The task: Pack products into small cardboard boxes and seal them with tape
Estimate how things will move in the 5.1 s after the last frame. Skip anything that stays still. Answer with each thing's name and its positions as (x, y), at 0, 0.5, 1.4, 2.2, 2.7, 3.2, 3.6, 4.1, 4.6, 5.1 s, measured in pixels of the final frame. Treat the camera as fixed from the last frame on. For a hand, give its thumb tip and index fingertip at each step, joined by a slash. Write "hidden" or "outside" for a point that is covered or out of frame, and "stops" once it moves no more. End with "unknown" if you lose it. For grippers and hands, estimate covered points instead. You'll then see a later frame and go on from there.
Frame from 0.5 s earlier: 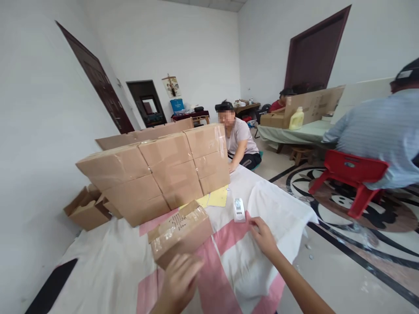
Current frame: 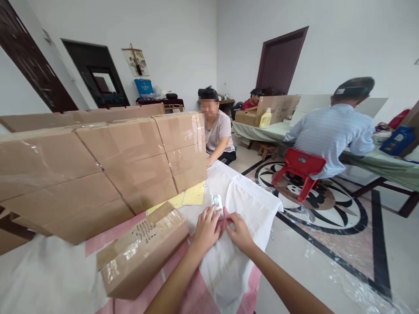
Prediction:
strip of clear tape: hidden hidden hidden hidden hidden (213, 220) (192, 238) (144, 251) (123, 248) (125, 245)
left hand: (217, 226)/(222, 211) (218, 229)/(222, 212) (219, 207)/(216, 213) (218, 205)/(215, 213) (219, 214)/(218, 221) (215, 222)/(214, 229) (176, 238)/(189, 242) (126, 275)/(138, 285) (111, 264)/(115, 257) (133, 253)/(136, 249)
right hand: (228, 226)/(225, 223) (227, 227)/(224, 223) (222, 204)/(220, 198) (219, 205)/(217, 196) (220, 205)/(218, 196) (220, 204)/(219, 197) (202, 230)/(197, 227) (157, 235)/(160, 238) (137, 239)/(136, 245) (130, 240)/(135, 241)

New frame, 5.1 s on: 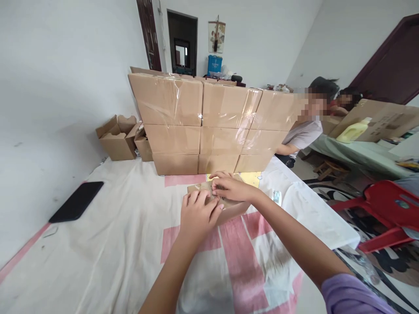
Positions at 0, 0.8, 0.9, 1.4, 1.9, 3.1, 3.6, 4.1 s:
small white label sticker: hidden (261, 176) (260, 174) (263, 180) (251, 195) (245, 198) (246, 211) (243, 216)
left hand: (218, 203)/(218, 200) (215, 211)/(223, 199) (213, 211)/(222, 198) (209, 210)/(215, 202) (206, 210)/(206, 202) (208, 208)/(211, 203) (240, 224)/(221, 207) (238, 219)/(243, 211)
right hand: (214, 191)/(216, 194) (265, 175)/(262, 175) (264, 177)/(261, 176) (264, 176)/(268, 183) (252, 191)/(255, 202) (247, 194)/(243, 192) (245, 206)/(239, 193) (242, 212)/(239, 199)

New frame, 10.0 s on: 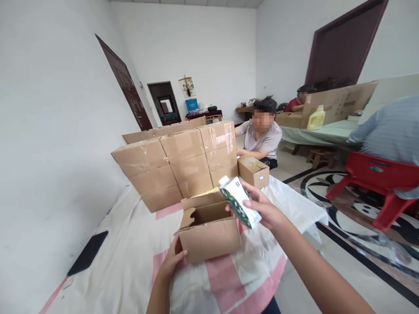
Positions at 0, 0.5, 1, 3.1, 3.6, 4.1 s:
small plain cardboard box: (208, 229) (212, 235) (214, 242) hidden (207, 231) (208, 239)
green and white drink carton: (240, 202) (198, 224) (211, 239) (210, 232) hidden hidden
left hand: (187, 251)/(188, 232) (193, 261)/(185, 224) (195, 268)/(186, 228) unknown
right hand: (243, 203)/(232, 182) (209, 229)/(197, 223) (208, 249)/(208, 239) (250, 209)/(245, 203) (239, 223)/(224, 219) (234, 227)/(230, 204)

